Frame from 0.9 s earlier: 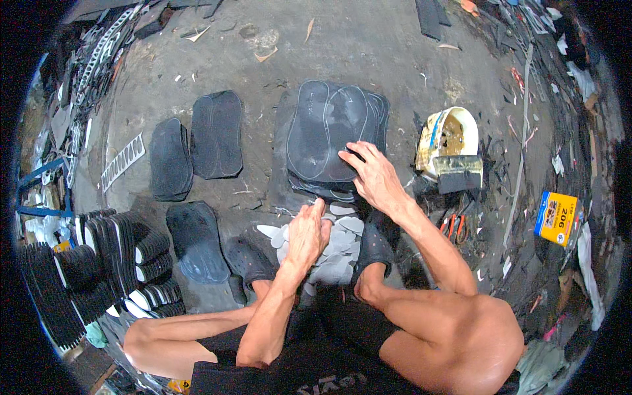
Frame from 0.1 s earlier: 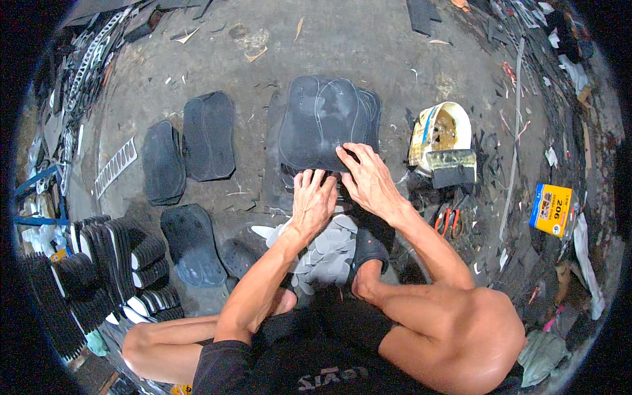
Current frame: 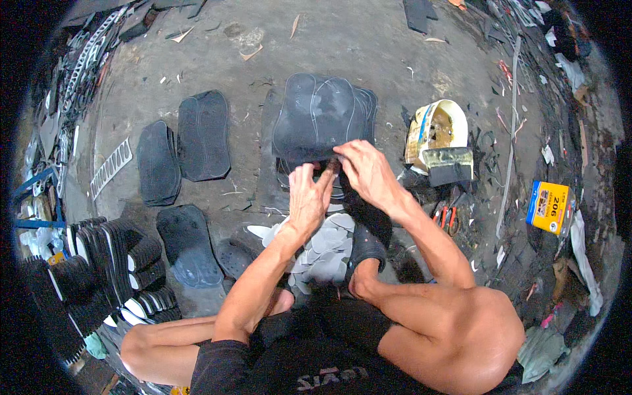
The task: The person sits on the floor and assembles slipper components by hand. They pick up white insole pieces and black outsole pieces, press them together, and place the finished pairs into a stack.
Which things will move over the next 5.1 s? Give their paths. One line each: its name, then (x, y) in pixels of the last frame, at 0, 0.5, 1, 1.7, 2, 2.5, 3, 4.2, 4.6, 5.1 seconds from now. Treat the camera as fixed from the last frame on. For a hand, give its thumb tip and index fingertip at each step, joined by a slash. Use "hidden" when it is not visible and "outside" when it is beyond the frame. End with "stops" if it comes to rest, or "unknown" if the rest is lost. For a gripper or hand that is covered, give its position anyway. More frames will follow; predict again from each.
black outsole sheet: (318, 117) (316, 116) (315, 116) (176, 195) (187, 249) stops
black outsole sheet: hidden hidden hidden (326, 134) (326, 134) (324, 129) (318, 100) (317, 111) (319, 119) (318, 118)
white teardrop insole piece: hidden hidden hidden hidden hidden (285, 230) (290, 224) (329, 161) (330, 158) (332, 154)
left hand: (331, 184)/(331, 171) (330, 172)/(329, 156) (330, 170)/(327, 161) (170, 242)/(162, 246) (185, 276)/(180, 289) (289, 239)/(277, 228) (288, 238)/(282, 230) (332, 183)/(330, 170) (333, 173)/(328, 162) (329, 173)/(320, 166)
right hand: (344, 163)/(341, 147) (343, 160)/(340, 152) (341, 158)/(339, 151) (363, 140)/(359, 137) (338, 171)/(334, 145) (346, 153)/(345, 151) (333, 167)/(331, 150) (348, 150)/(347, 143) (344, 160)/(341, 154) (340, 167)/(338, 155)

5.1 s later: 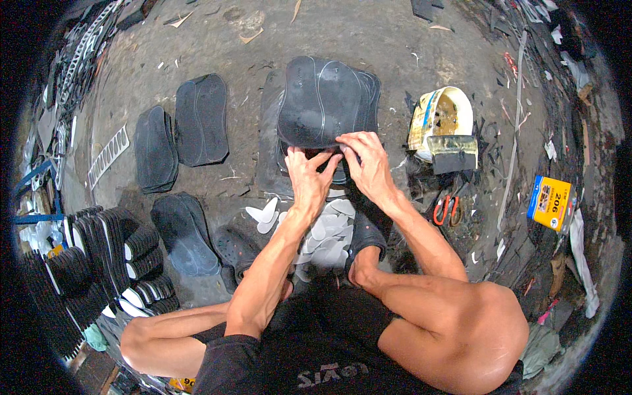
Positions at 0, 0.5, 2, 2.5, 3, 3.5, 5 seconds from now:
black outsole sheet: (321, 102) (367, 97) (185, 235) (185, 235) (185, 235) (185, 235) hidden
black outsole sheet: hidden (313, 119) (320, 89) (320, 98) (320, 104) (307, 91) (183, 235)
black outsole sheet: hidden hidden hidden hidden hidden (357, 116) (322, 84)
left hand: (332, 158)/(323, 150) (351, 188)/(358, 171) (337, 168)/(334, 152) (340, 159)/(331, 150) (334, 156)/(321, 151) (274, 137)/(258, 122) (273, 186)/(271, 177)
right hand: (343, 152)/(341, 140) (376, 76)/(384, 80) (354, 123)/(355, 120) (351, 141)/(347, 134) (345, 153)/(341, 140) (345, 143)/(350, 115) (338, 142)/(340, 131)

